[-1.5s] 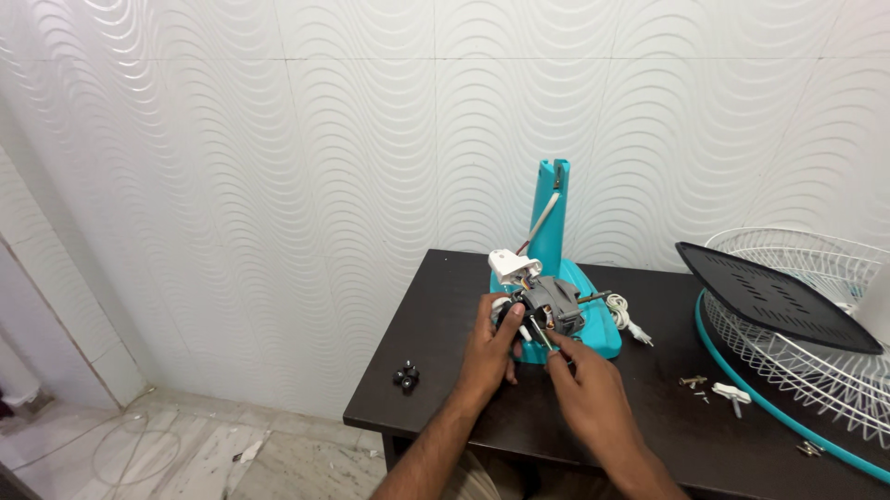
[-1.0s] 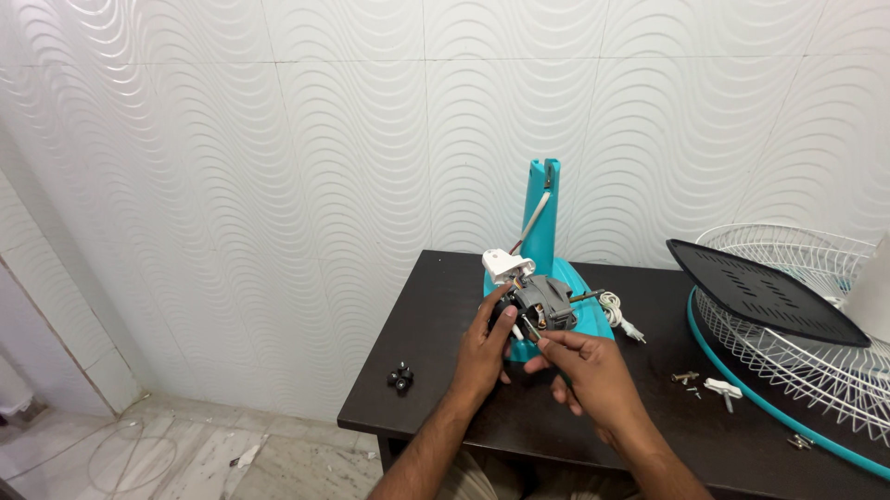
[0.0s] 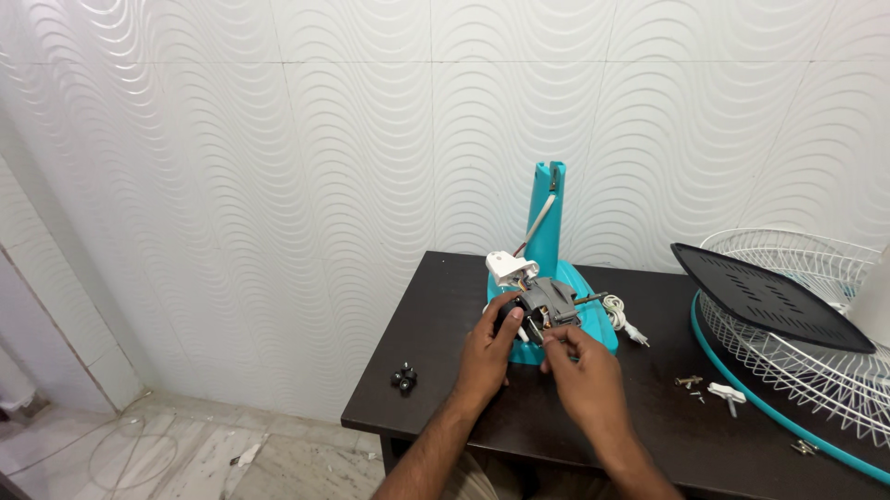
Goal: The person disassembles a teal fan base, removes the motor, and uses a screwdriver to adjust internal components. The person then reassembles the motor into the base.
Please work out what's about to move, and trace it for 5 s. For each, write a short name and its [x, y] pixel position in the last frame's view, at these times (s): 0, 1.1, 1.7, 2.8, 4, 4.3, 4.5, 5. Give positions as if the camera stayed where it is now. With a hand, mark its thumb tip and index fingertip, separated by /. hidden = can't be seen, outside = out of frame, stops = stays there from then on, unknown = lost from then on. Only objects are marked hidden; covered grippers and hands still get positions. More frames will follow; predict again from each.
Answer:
left hand: [517, 310]/[521, 297] [514, 312]/[515, 292] [517, 310]/[520, 296] [519, 308]/[523, 292] [507, 341]/[495, 343] [563, 379]/[567, 389] stops

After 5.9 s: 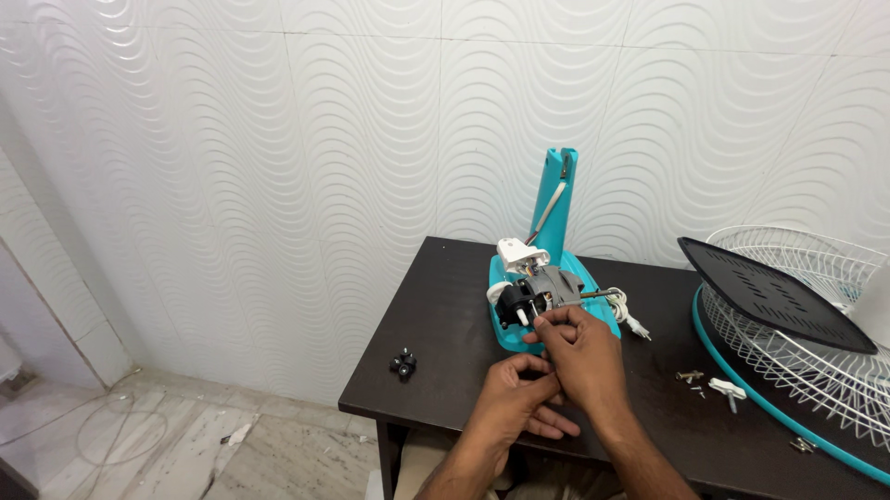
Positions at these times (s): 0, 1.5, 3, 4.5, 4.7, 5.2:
left hand: [559, 369]/[558, 378] [530, 326]/[524, 291] stops
right hand: [540, 322]/[540, 326] [562, 350]/[533, 360] [550, 348]/[553, 328] [539, 338]/[531, 341] [546, 338]/[540, 337] [552, 335]/[555, 322]

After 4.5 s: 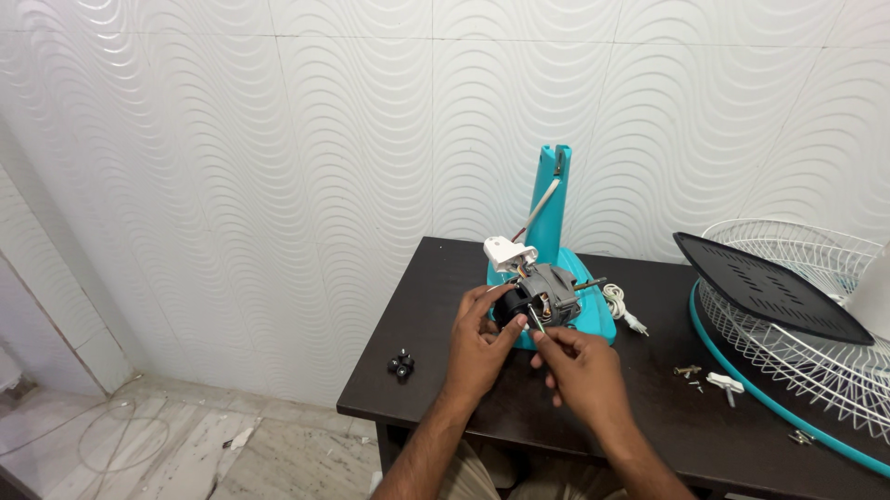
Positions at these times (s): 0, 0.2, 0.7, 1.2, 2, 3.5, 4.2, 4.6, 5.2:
green-handled screwdriver: [544, 331] [547, 330] [544, 322] [550, 329] [554, 330] [549, 328] [553, 337] [558, 337] [581, 321]
left hand: [524, 319]/[512, 286] [524, 321]/[512, 287] [527, 319]/[515, 285] [525, 321]/[524, 287] [524, 322]/[525, 288] [526, 319]/[529, 299] [528, 320]/[530, 282] [535, 326]/[510, 270] [536, 347]/[520, 287]
right hand: [536, 336]/[528, 339] [542, 336]/[537, 335] [548, 332]/[551, 319] [542, 329]/[548, 318] [559, 337]/[549, 323] [560, 355]/[537, 313] [560, 339]/[537, 351] [557, 353]/[558, 324] [549, 316]/[557, 329]

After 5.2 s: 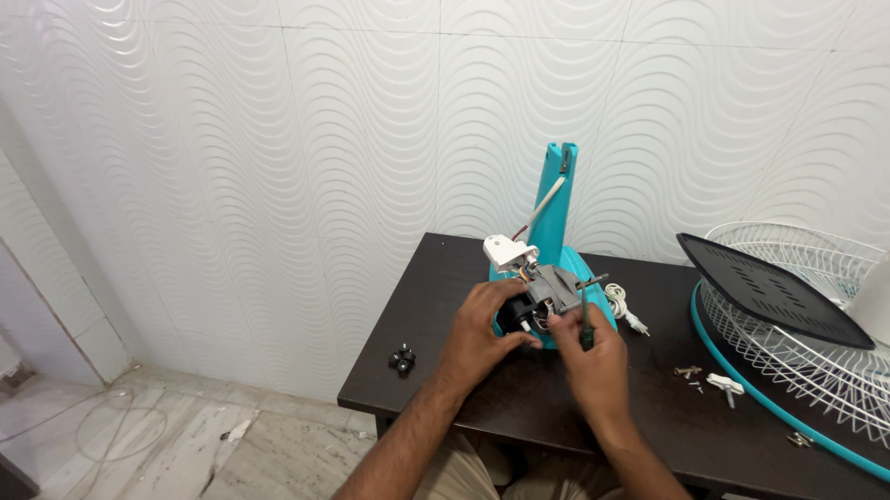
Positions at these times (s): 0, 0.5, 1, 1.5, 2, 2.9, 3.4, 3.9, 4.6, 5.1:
green-handled screwdriver: [585, 321] [562, 322] [547, 324] [550, 328] [552, 326] [578, 333] [622, 363] [646, 374] [648, 369] [635, 360]
left hand: [540, 346]/[525, 286] [527, 334]/[515, 284] stops
right hand: [553, 316]/[561, 329] [535, 318]/[543, 308] [535, 322]/[543, 318] [533, 320]/[546, 306] [534, 320]/[542, 314] [552, 326]/[555, 311] [603, 372]/[603, 364] [633, 387]/[630, 380] [631, 379]/[644, 376] [617, 376]/[624, 374]

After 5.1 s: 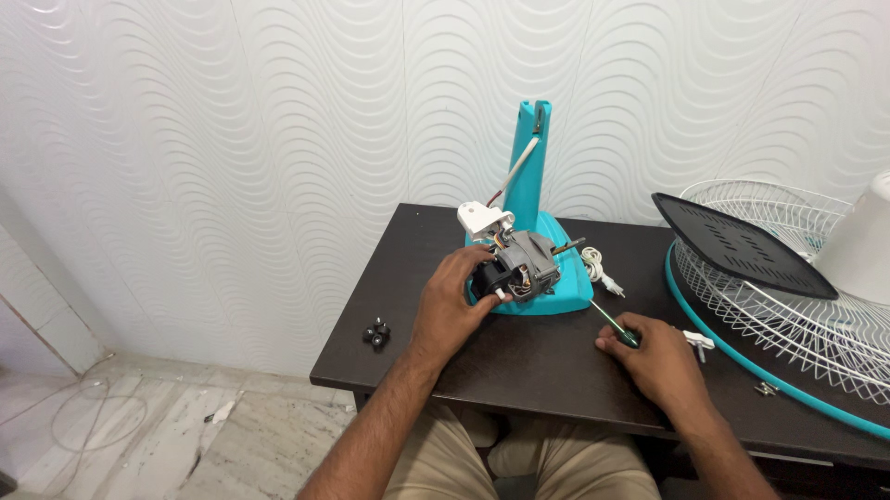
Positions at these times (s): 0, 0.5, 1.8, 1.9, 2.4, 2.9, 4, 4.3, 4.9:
green-handled screwdriver: [616, 326] [618, 324] [586, 355] [561, 324] [537, 327] [524, 333] [513, 332] [510, 330] [502, 322]
left hand: [508, 301]/[492, 257] [493, 290]/[483, 254] [497, 287]/[482, 250] [498, 287]/[483, 249] [496, 300]/[490, 246] [485, 294]/[493, 255] [490, 275]/[500, 264] stops
right hand: [599, 343]/[606, 342] [599, 341]/[600, 325] [577, 357]/[569, 337] [560, 336]/[559, 315] [549, 339]/[538, 328] [536, 335]/[514, 325] [516, 336]/[498, 328] [511, 338]/[507, 314] [512, 348]/[507, 318]

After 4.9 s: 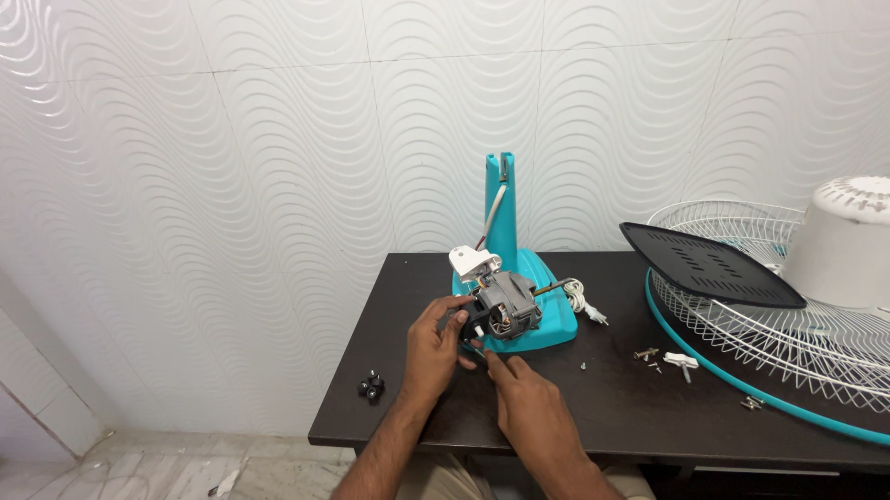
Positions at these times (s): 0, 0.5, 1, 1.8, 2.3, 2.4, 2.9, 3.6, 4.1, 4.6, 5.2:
green-handled screwdriver: [484, 357] [484, 362] [485, 364] [493, 365] [499, 367] [493, 365] [485, 362] [499, 368] [490, 367] [494, 357] [488, 373]
left hand: [466, 311]/[474, 299] [465, 311]/[472, 301] [470, 313]/[475, 300] [470, 313]/[475, 302] [469, 312]/[475, 300] [471, 313]/[475, 301] [471, 315]/[475, 302] [448, 324]/[435, 318] [454, 329]/[462, 342] [460, 329]/[464, 344] [461, 331]/[464, 346]
right hand: [496, 382]/[488, 352] [489, 363]/[471, 371] [488, 376]/[484, 354] [497, 369]/[493, 363] [495, 374]/[491, 364] [495, 371]/[487, 375] [493, 376]/[488, 355] [500, 381]/[504, 365] [488, 375]/[488, 371] [499, 370]/[500, 343] [489, 385]/[491, 386]

